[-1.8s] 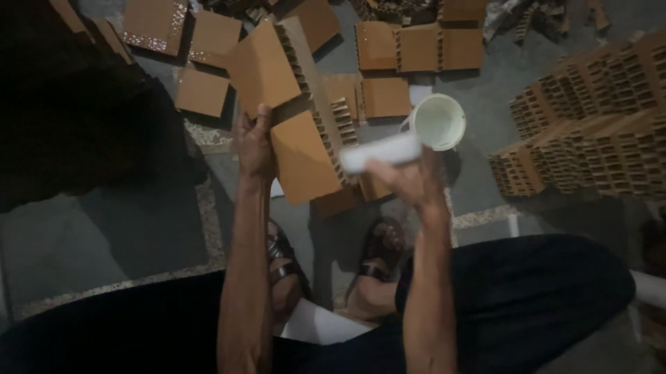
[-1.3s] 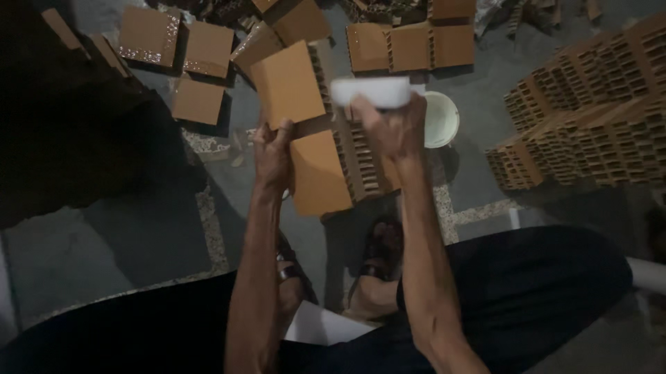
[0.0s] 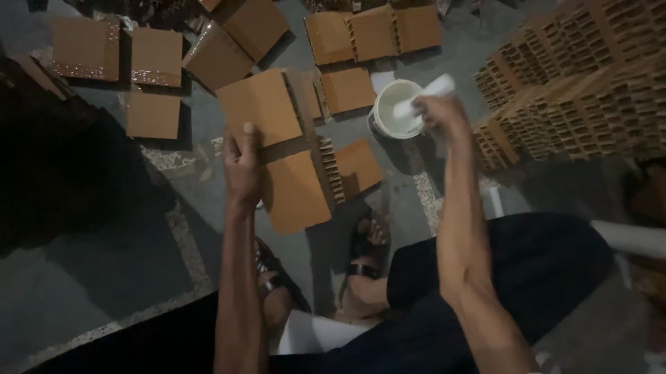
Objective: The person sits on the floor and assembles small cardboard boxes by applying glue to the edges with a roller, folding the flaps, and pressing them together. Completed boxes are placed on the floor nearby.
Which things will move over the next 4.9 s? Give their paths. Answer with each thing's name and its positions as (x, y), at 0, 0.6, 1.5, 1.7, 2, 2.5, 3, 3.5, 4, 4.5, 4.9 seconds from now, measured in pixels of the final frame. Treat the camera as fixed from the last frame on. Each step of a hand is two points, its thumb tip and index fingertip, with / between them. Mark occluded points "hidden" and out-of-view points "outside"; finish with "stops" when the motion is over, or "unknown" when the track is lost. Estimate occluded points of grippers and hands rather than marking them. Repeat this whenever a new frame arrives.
white foam glue applicator: (425, 97) (350, 136) (357, 105) (357, 74) (358, 137) (363, 136) (371, 118) (369, 93) (352, 175) (433, 109) (404, 99)
three-panel honeycomb cardboard piece: (286, 151) (295, 154) (296, 168) (301, 171) (297, 167) (299, 171) (304, 174) (301, 175) (275, 151) (242, 147) (236, 142)
left hand: (250, 129)/(244, 114) (264, 134)/(253, 115) (269, 140)/(269, 120) (276, 147)/(265, 120) (272, 141)/(267, 121) (277, 143)/(271, 122) (279, 146)/(278, 124) (276, 146)/(277, 123) (239, 134)/(237, 111) (179, 136)/(199, 120) (168, 153)/(181, 130)
right hand: (418, 102)/(418, 107) (335, 147)/(340, 138) (343, 121)/(350, 115) (342, 89)/(348, 80) (351, 147)/(361, 128) (355, 146)/(361, 138) (361, 136)/(366, 123) (357, 105)/(361, 94) (347, 193)/(355, 175) (415, 115)/(423, 108) (393, 111)/(410, 107)

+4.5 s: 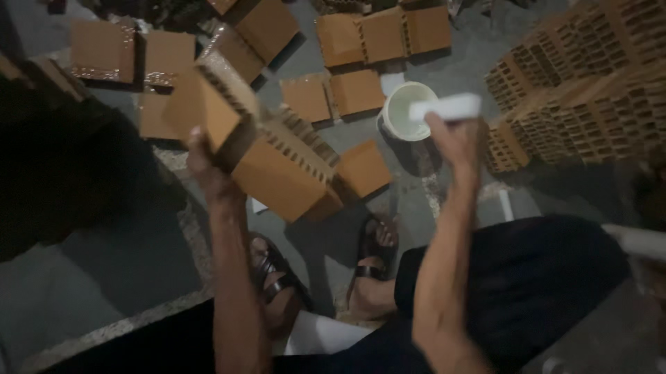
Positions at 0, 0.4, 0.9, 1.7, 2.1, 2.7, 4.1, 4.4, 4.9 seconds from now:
white foam glue applicator: (445, 108) (415, 99) (424, 116) (337, 83) (347, 91) (349, 94) (422, 98) (436, 83) (436, 105)
three-panel honeycomb cardboard piece: (255, 143) (249, 138) (267, 109) (288, 110) (292, 118) (294, 110) (298, 148) (304, 147) (316, 164)
left hand: (195, 131)/(214, 116) (183, 148)/(196, 126) (238, 142)/(247, 127) (288, 145)/(291, 131) (293, 141)/(298, 146) (290, 138)/(298, 140) (272, 143)/(271, 130) (279, 144)/(284, 137) (287, 154)/(289, 135)
right hand: (427, 114)/(435, 107) (403, 111)/(420, 107) (416, 111)/(418, 118) (325, 98)/(330, 95) (329, 102)/(337, 93) (333, 105)/(343, 97) (409, 109)/(424, 107) (422, 96)/(433, 96) (424, 122)/(424, 130)

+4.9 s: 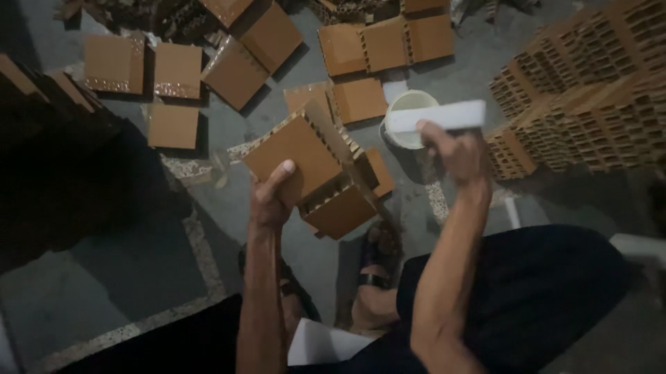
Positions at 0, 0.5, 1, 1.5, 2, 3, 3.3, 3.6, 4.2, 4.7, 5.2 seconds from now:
white foam glue applicator: (435, 116) (383, 112) (388, 160) (376, 133) (425, 133) (397, 137) (368, 103) (363, 168) (392, 151) (390, 150) (393, 134)
three-panel honeycomb cardboard piece: (315, 175) (323, 188) (321, 187) (320, 186) (319, 167) (321, 128) (314, 134) (316, 127) (215, 161) (192, 212) (202, 202)
left hand: (286, 165)/(289, 145) (300, 173)/(305, 148) (294, 169)/(299, 148) (295, 170)/(297, 146) (258, 144)/(282, 132) (276, 150)/(292, 137) (279, 152)/(293, 135) (269, 148)/(289, 131) (176, 208)/(180, 185) (159, 255)/(170, 252) (173, 238)/(167, 242)
right hand: (423, 133)/(423, 141) (362, 129)/(364, 116) (377, 179)/(381, 158) (361, 149)/(368, 132) (398, 145)/(406, 128) (373, 151)/(380, 132) (350, 118)/(357, 106) (349, 180)/(361, 151) (373, 159)/(381, 141) (375, 162)/(386, 145) (376, 143)/(395, 126)

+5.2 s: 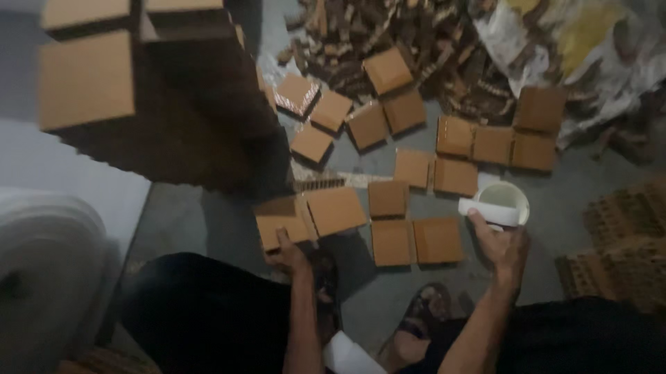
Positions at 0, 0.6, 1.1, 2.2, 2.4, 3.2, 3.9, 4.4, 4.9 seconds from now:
white foam glue applicator: (489, 212) (495, 217) (504, 222) (541, 218) (530, 221) (457, 208) (341, 222) (338, 237) (318, 210)
three-panel honeycomb cardboard piece: (309, 213) (313, 231) (323, 220) (335, 227) (339, 227) (332, 210) (329, 207) (325, 206) (321, 203)
left hand: (281, 229)/(270, 233) (286, 248)/(279, 249) (298, 250)/(301, 261) (318, 261)/(298, 264) (321, 261)/(301, 265) (316, 247)/(302, 248) (316, 245)/(315, 252) (312, 237)/(299, 242) (317, 238)/(305, 243)
right hand: (472, 214)/(492, 208) (481, 217)/(502, 215) (492, 224)/(512, 218) (535, 221)/(549, 219) (523, 223)/(539, 220) (458, 207)/(461, 213) (337, 223)/(341, 217) (332, 239)/(337, 232) (315, 211)/(316, 207)

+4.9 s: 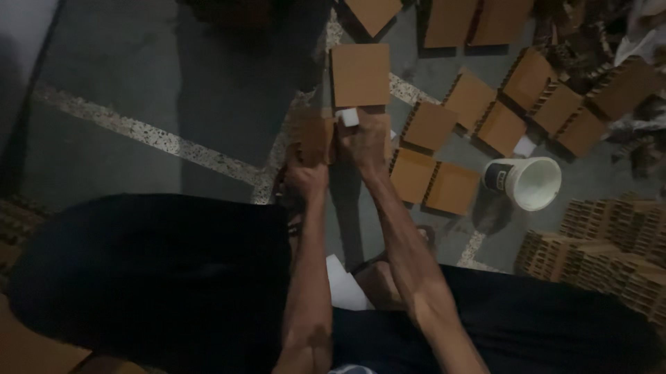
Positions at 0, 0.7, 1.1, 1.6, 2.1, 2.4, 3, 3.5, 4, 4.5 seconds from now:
white foam glue applicator: (348, 117) (396, 130) (362, 124) (360, 61) (358, 97) (370, 119) (383, 114) (376, 115) (369, 107) (376, 98)
three-panel honeycomb cardboard piece: (343, 107) (354, 118) (352, 128) (350, 133) (355, 138) (357, 137) (347, 98) (338, 95) (336, 98) (332, 97)
left hand: (323, 146)/(304, 145) (326, 152)/(317, 157) (327, 154)/(318, 162) (333, 153)/(316, 150) (330, 163)/(322, 174) (326, 152)/(314, 152) (319, 72)/(316, 64) (337, 163)/(342, 139) stops
right hand: (344, 117)/(347, 113) (386, 130)/(391, 128) (353, 122)/(363, 120) (359, 76)/(359, 62) (361, 106)/(363, 101) (367, 119)/(370, 119) (372, 119)/(382, 112) (378, 111)/(378, 102) (371, 115)/(369, 105) (364, 107)/(378, 102)

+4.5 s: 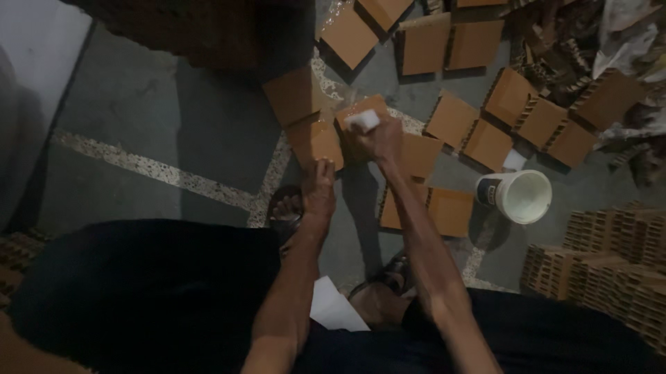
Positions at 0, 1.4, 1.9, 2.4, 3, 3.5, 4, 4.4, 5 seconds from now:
white foam glue applicator: (363, 121) (387, 175) (592, 263) (533, 260) (502, 254) (506, 254) (505, 261) stops
three-panel honeycomb cardboard piece: (322, 122) (328, 131) (339, 144) (335, 139) (334, 144) (329, 140) (349, 149) stops
three-panel honeycomb cardboard piece: (423, 191) (423, 191) (423, 191) (423, 191) (423, 191) (423, 191) (414, 213) (413, 210) (404, 211)
left hand: (329, 183)/(332, 165) (320, 183)/(326, 166) (309, 174)/(289, 170) (316, 169)/(293, 174) (309, 171)/(283, 166) (297, 171)/(278, 173) (371, 238)/(360, 211) (375, 233)/(361, 206) (402, 169)/(399, 153)
right hand: (353, 129)/(366, 124) (373, 177)/(380, 171) (547, 242)/(551, 239) (502, 249)/(507, 248) (481, 246)/(483, 245) (461, 252)/(467, 249) (425, 241)/(455, 239) (411, 234)/(435, 223) (408, 236)/(432, 226)

